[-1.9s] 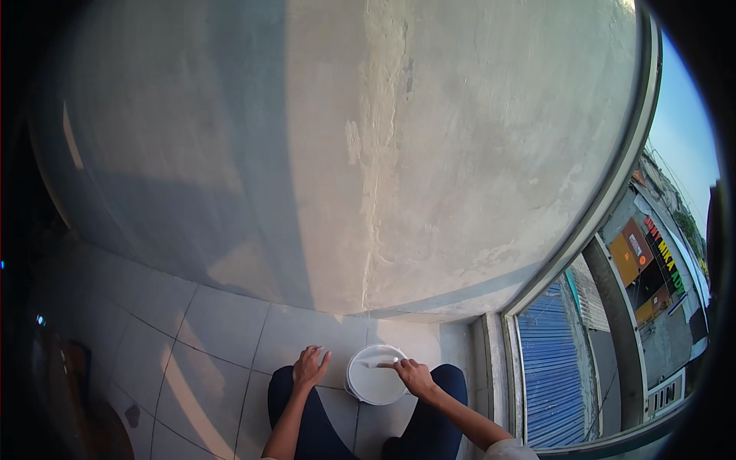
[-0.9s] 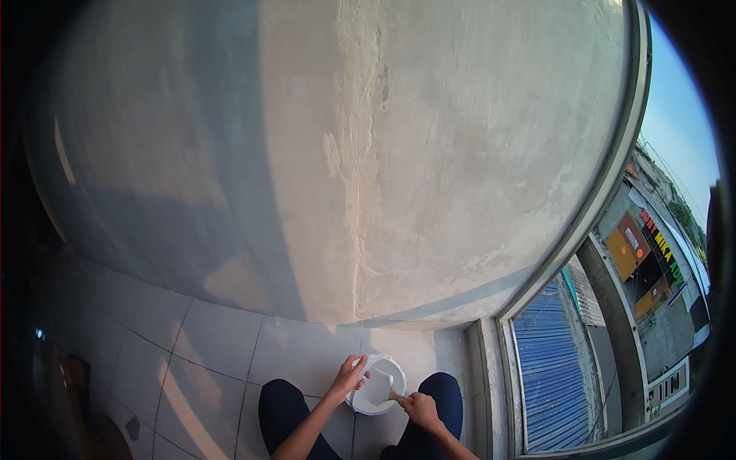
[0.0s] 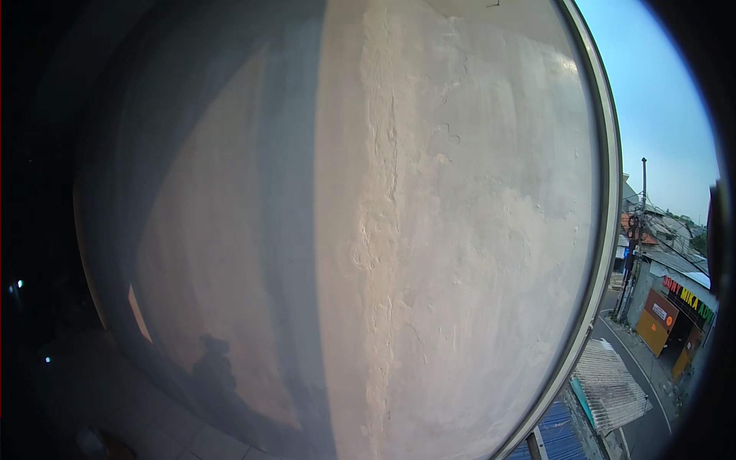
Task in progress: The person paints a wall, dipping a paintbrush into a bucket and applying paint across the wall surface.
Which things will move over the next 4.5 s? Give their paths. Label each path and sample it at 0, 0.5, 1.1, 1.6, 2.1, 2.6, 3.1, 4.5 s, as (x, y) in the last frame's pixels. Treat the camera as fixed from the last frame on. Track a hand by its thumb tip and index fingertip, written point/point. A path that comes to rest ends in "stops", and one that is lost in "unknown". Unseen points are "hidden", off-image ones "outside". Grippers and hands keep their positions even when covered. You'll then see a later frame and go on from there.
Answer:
left hand: outside (292, 459)/outside outside unknown

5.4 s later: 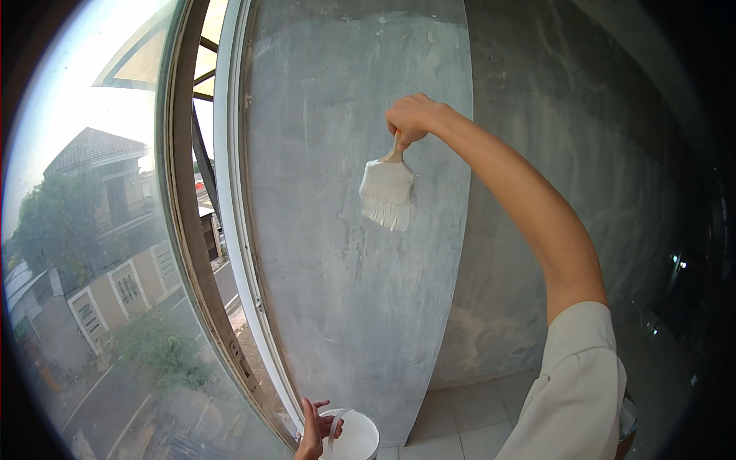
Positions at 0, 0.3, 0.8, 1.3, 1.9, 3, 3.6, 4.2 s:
white paint bucket: (348, 437) (352, 437) (341, 446) (334, 452) (349, 441) (359, 439) (361, 442) outside
wide paintbrush with wooden handle: (391, 172) (383, 50) (380, 220) (391, 282) (418, 33) (450, 118) (445, 84) (427, 329)
left hand: (303, 399)/(328, 403) (309, 405)/(333, 409) (307, 421)/(327, 420) (297, 428)/(319, 432) (314, 426)/(334, 430) (327, 425)/(346, 431) (329, 426)/(347, 433) (323, 433)/(343, 443)
right hand: (408, 145)/(407, 135) (396, 49)/(397, 46) (395, 255)/(387, 245) (413, 277)/(417, 277) (440, 47)/(441, 48) (471, 104)/(472, 95) (459, 116)/(457, 109) (449, 349)/(453, 345)

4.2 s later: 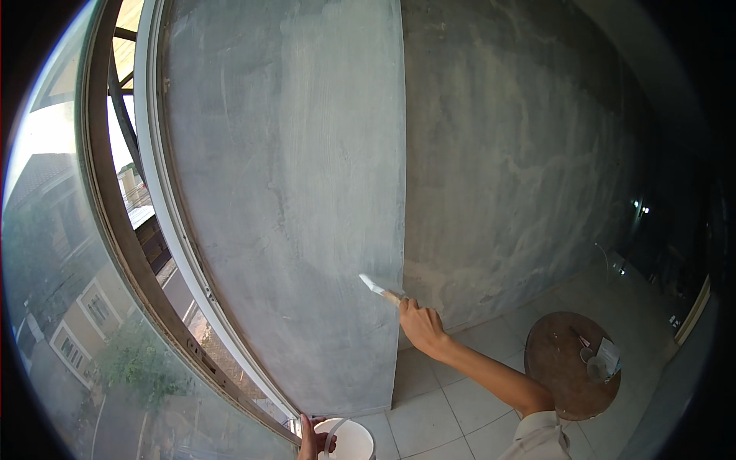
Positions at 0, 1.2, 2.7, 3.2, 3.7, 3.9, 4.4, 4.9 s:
wide paintbrush with wooden handle: (381, 291) (399, 276) (372, 219) outside (385, 69) (381, 90) outside outside
left hand: (301, 416)/(325, 422) (309, 410)/(328, 414) (333, 414)/(352, 416) (337, 396)/(357, 399) (345, 373)/(364, 376) (349, 385)/(369, 387) (342, 362)/(361, 365) (340, 374)/(359, 376)
right hand: (408, 309)/(411, 304) (407, 280)/(403, 281) (387, 209)/(385, 207) (398, 5)/(394, 5) (406, 90)/(398, 82) (409, 88)/(410, 84) outside outside

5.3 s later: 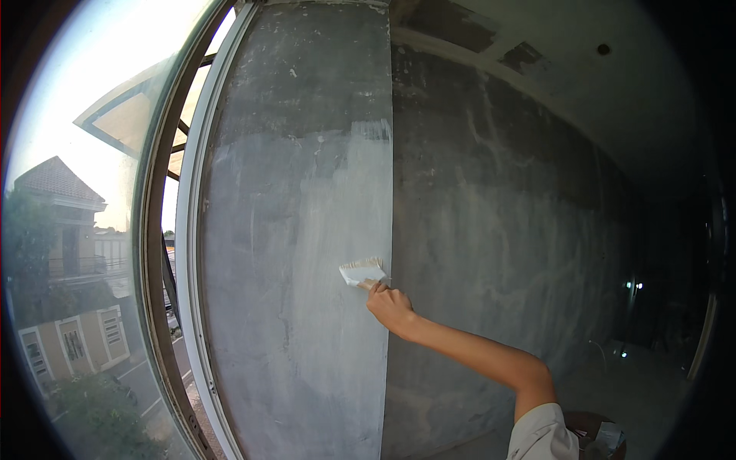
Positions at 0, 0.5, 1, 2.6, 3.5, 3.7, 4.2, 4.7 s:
wide paintbrush with wooden handle: (366, 277) (376, 186) (378, 350) (370, 433) outside outside outside outside
right hand: (385, 294)/(385, 285) (391, 197)/(398, 192) (392, 384)/(390, 366) (377, 434)/(377, 433) outside outside outside outside

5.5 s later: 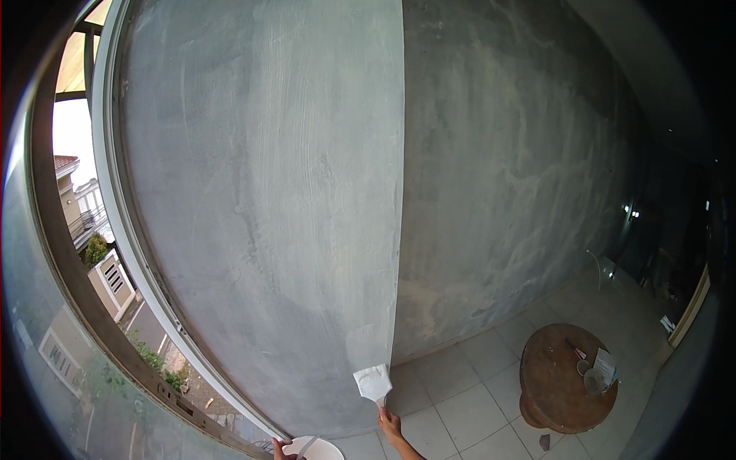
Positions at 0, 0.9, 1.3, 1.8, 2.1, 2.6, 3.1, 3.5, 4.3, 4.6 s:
white paint bucket: (314, 451) (329, 455) (324, 456) (318, 456) outside (328, 457) outside outside outside outside
wide paintbrush with wooden handle: (375, 389) (385, 283) (365, 372) (366, 370) (343, 238) (332, 277) (358, 414) (336, 332) (369, 387) (384, 430)
left hand: (276, 443)/(298, 446) (290, 436)/(312, 440) (288, 448)/(307, 452) (289, 453)/(308, 455) (293, 441)/(314, 445) (293, 452)/(315, 454) outside (290, 450)/(312, 455) (325, 457)/(339, 458) (341, 459)/outside
right hand: (382, 406)/(380, 415) (400, 319)/(391, 336) (375, 392)/(372, 404) (368, 377)/(368, 380) (361, 235)/(363, 232) (344, 313)/(340, 328) (357, 421)/(356, 428) (341, 331)/(340, 330) (377, 405)/(375, 415) (393, 441)/(393, 449)

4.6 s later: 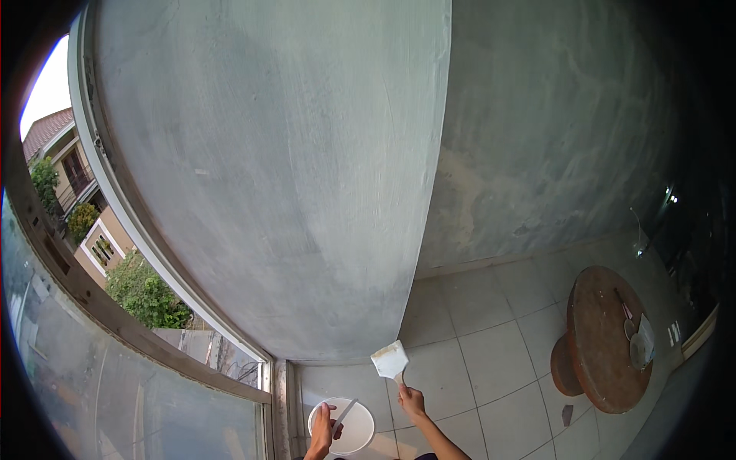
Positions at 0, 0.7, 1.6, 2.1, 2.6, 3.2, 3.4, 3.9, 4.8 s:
white paint bucket: (342, 427) (365, 412) stops
wide paintbrush with wooden handle: (392, 366) (370, 412) (365, 406) (383, 361) (372, 335) (384, 349) (381, 367) (386, 358) (403, 290)
left hand: (323, 404)/(335, 409) (345, 391)/(354, 395) (320, 382)/(324, 381) (302, 378)/(305, 374) (313, 374)/(315, 372) (307, 378)/(310, 375) (304, 380)/(308, 376) (307, 380)/(311, 375) (323, 373)/(325, 372)
right hand: (402, 385)/(400, 397) (382, 415)/(384, 420) (381, 413)/(380, 418) (385, 367)/(383, 371) (380, 353)/(372, 358) (388, 367)/(385, 373) (385, 376)/(382, 385) (389, 370)/(386, 376) (417, 304)/(403, 298)

